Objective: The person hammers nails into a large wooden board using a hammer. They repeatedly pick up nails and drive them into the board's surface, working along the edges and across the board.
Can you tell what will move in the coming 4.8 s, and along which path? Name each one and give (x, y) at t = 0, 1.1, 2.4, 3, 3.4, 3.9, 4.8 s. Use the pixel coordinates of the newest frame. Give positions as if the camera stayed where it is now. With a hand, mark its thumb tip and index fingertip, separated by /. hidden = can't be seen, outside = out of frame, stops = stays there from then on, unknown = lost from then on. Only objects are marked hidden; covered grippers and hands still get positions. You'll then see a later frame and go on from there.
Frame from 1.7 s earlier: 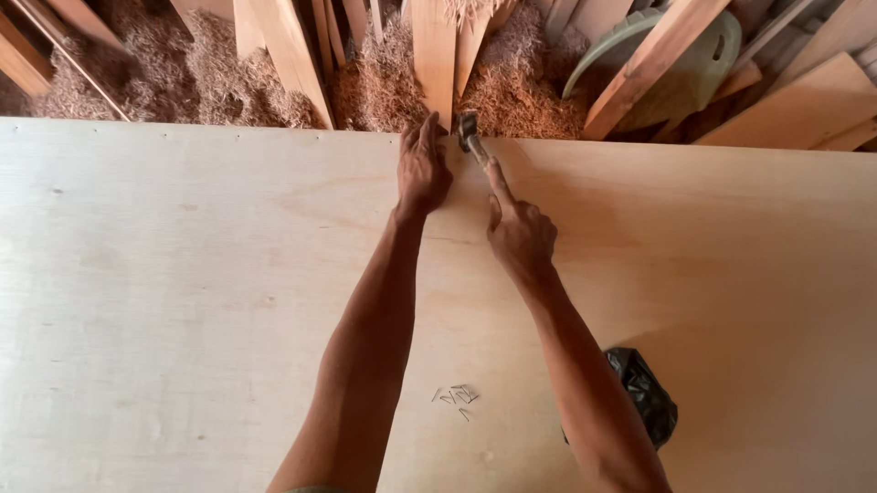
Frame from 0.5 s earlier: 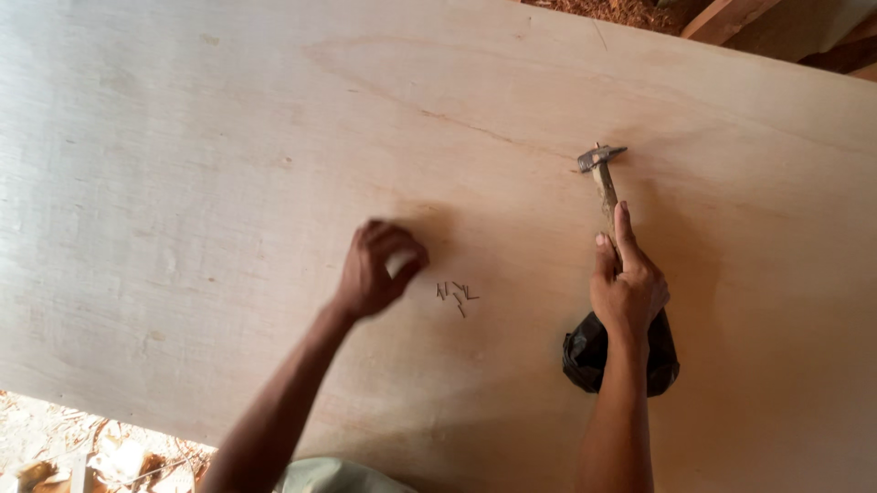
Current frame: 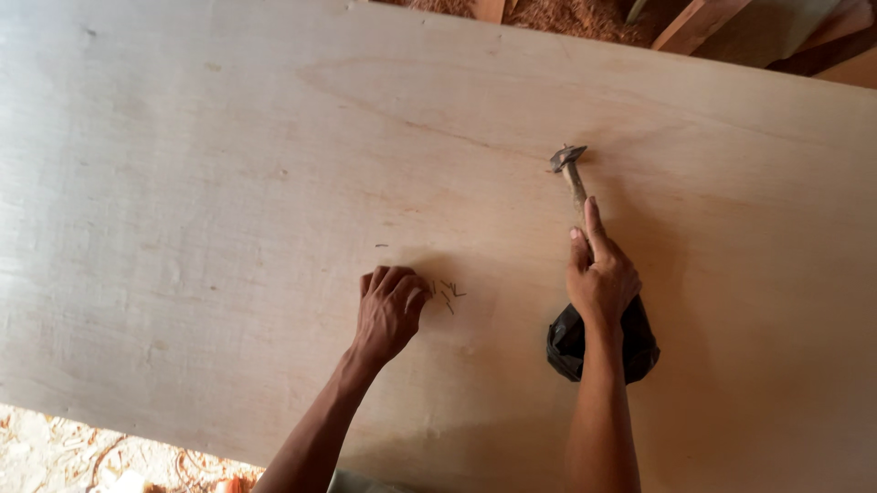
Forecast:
wooden-handled hammer: (580, 194) (587, 155) outside outside (625, 17) outside (639, 220)
small metal nail: (426, 289) (586, 7) (595, 13) (595, 13) hidden hidden hidden
left hand: (427, 293)/(426, 286) (588, 8)/(589, 11) (559, 6)/outside (555, 9)/outside (561, 4)/outside (562, 3)/outside (490, 200)/(500, 218)
right hand: (577, 231)/(591, 199) (581, 195)/(603, 161) (651, 44)/(687, 9) (645, 41)/outside (617, 63)/(649, 15) (630, 69)/(652, 15) (622, 269)/(649, 230)

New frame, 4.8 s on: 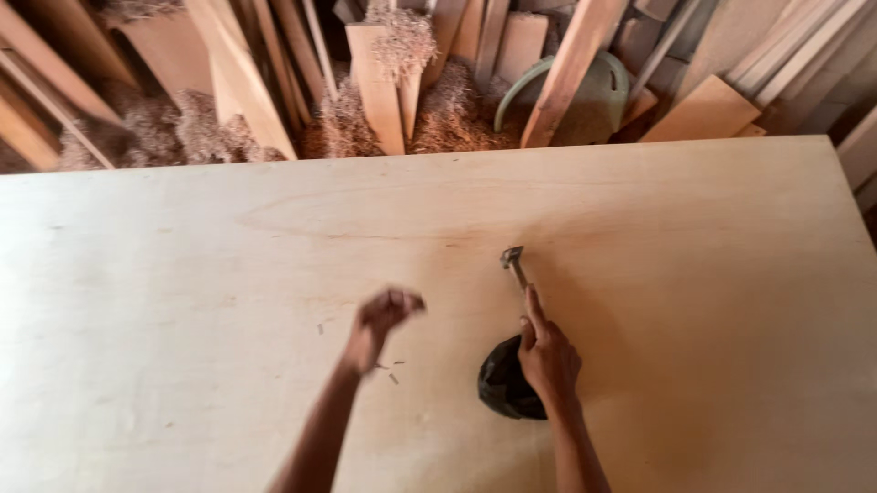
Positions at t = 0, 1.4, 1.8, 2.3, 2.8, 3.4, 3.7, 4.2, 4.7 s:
wooden-handled hammer: (522, 281) (489, 367) outside outside outside outside outside outside outside
small metal nail: hidden (333, 402) (334, 395) outside outside outside outside outside outside
left hand: (394, 298)/(408, 309) (315, 381)/(318, 378) (328, 405)/(334, 397) outside outside outside outside outside outside
right hand: (524, 323)/(531, 286) (475, 407)/(492, 372) outside outside outside outside outside outside outside

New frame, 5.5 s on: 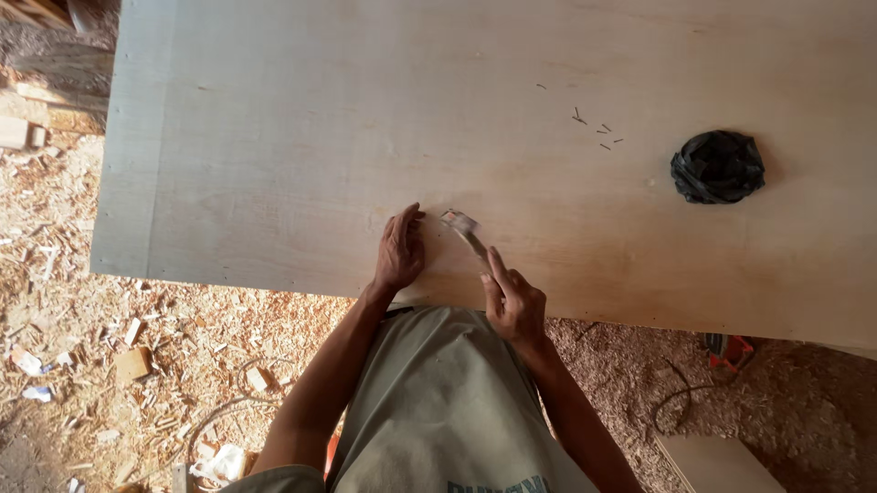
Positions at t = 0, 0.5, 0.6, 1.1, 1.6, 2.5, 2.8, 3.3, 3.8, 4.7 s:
wooden-handled hammer: (478, 248) (466, 244) (470, 249) (512, 233) (515, 228) (476, 181) (480, 175) (494, 171) (472, 154) (482, 145)
small metal nail: hidden hidden hidden hidden (551, 108) (388, 166) (436, 150) (449, 133) stops
left hand: (412, 239)/(417, 204) (407, 242)/(415, 209) (407, 240)/(416, 207) (438, 218)/(432, 183) (551, 114)/(548, 110) (379, 175)/(385, 165) (432, 149)/(433, 144) (446, 135)/(446, 129) (441, 138)/(438, 125) (418, 146)/(424, 113)
right hand: (485, 274)/(492, 247) (485, 279)/(483, 250) (485, 278)/(486, 249) (515, 267)/(525, 237) (522, 258)/(532, 230) (485, 216)/(494, 182) (487, 207)/(497, 176) (499, 201)/(510, 173) (481, 182)/(489, 154) (481, 166)/(490, 133)

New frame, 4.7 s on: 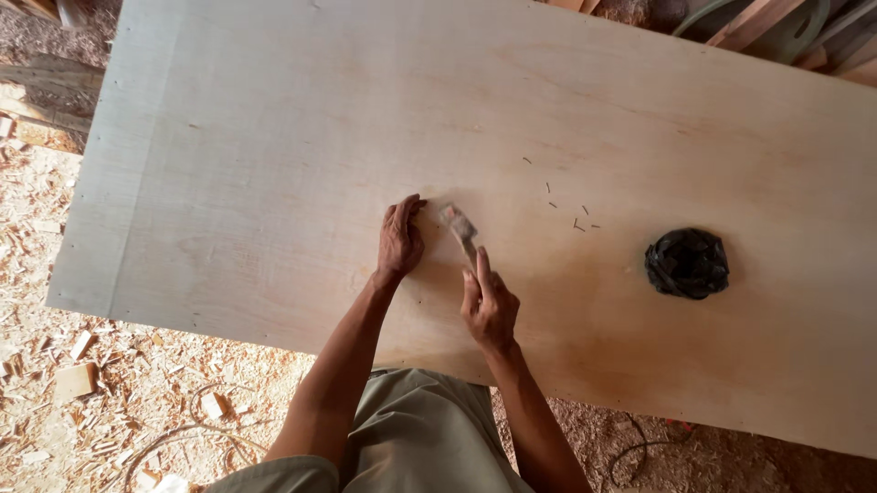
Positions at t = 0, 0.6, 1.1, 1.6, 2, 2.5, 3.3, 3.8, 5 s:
wooden-handled hammer: (470, 249) (463, 242) (476, 273) (477, 268) (476, 265) (474, 270) (469, 191) (465, 187) (460, 175)
small metal nail: hidden hidden (561, 180) (561, 180) (561, 180) (552, 178) (439, 154) (439, 155) (439, 163)
left hand: (407, 224)/(418, 196) (430, 225)/(417, 193) (512, 179)/(512, 175) (511, 170)/(530, 163) (507, 179)/(506, 179) (528, 196)/(542, 186) (431, 161)/(435, 154) (434, 162)/(434, 142) (439, 166)/(434, 162)
right hand: (466, 268)/(479, 241) (469, 275)/(478, 246) (484, 302)/(493, 275) (482, 296)/(491, 266) (483, 295)/(492, 265) (480, 297)/(488, 266) (469, 226)/(480, 192) (467, 222)/(479, 192) (463, 208)/(473, 179)

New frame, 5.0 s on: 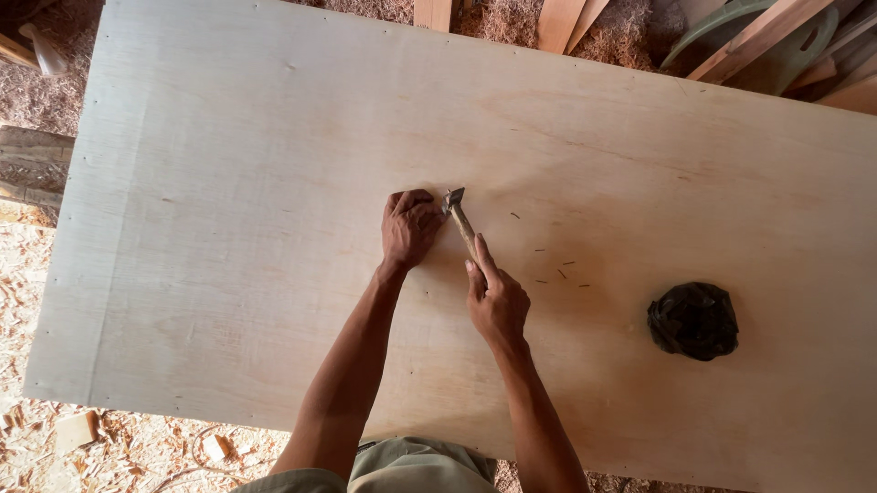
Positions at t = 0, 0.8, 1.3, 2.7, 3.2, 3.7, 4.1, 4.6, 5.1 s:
wooden-handled hammer: (466, 229) (481, 231) (455, 230) (463, 253) (452, 258) (493, 205) (499, 229) (490, 177) (509, 173)
small metal nail: (540, 249) (540, 249) (540, 249) (551, 235) (545, 258) (460, 165) (463, 154) stops
left hand: (444, 215)/(438, 211) (430, 220)/(434, 197) (417, 219)/(430, 191) (553, 241)/(547, 231) (540, 259)/(542, 252) (454, 166)/(459, 159) (457, 158)/(461, 155) (459, 160)/(453, 137) (458, 162)/(460, 139)
right hand: (470, 263)/(480, 233) (476, 265)/(491, 238) (462, 268)/(472, 239) (473, 300)/(475, 277) (465, 298)/(475, 275) (495, 236)/(508, 205) (502, 265)/(516, 235) (491, 213)/(505, 184) (505, 206)/(523, 181)

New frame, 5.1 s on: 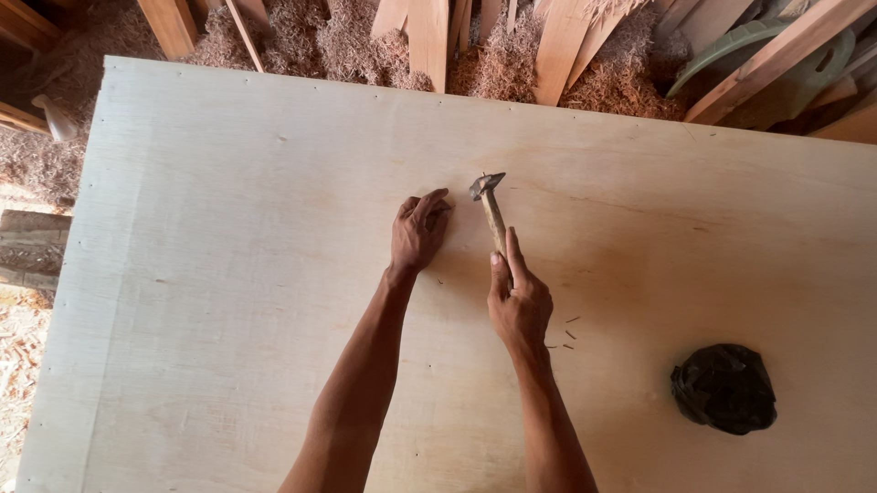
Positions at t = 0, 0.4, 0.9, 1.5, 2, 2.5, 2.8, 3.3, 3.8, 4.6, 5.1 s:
wooden-handled hammer: (496, 222) (494, 239) (498, 245) (494, 242) (468, 220) (472, 227) (480, 222) (470, 225) (565, 283) (651, 375) (625, 366)
small metal nail: (570, 334) (570, 334) (570, 334) (570, 334) (570, 334) (570, 334) (570, 334) (570, 334) (576, 333) (585, 332) (468, 237)
left hand: (445, 212)/(445, 190) (443, 211)/(449, 204) (444, 206)/(446, 204) (446, 207)/(449, 203) (444, 206)/(439, 187) (418, 209)/(418, 172) (417, 211)/(420, 173) (417, 208)/(426, 177) (452, 203)/(441, 180) (578, 323)/(572, 313) (448, 226)/(455, 219)
right hand: (494, 257)/(512, 229) (493, 270)/(509, 244) (496, 275)/(512, 249) (493, 272)/(509, 245) (473, 257)/(486, 227) (476, 261)/(490, 230) (479, 253)/(494, 224) (478, 259)/(489, 225) (560, 322)/(585, 294) (629, 396)/(641, 375) (613, 394)/(631, 374)

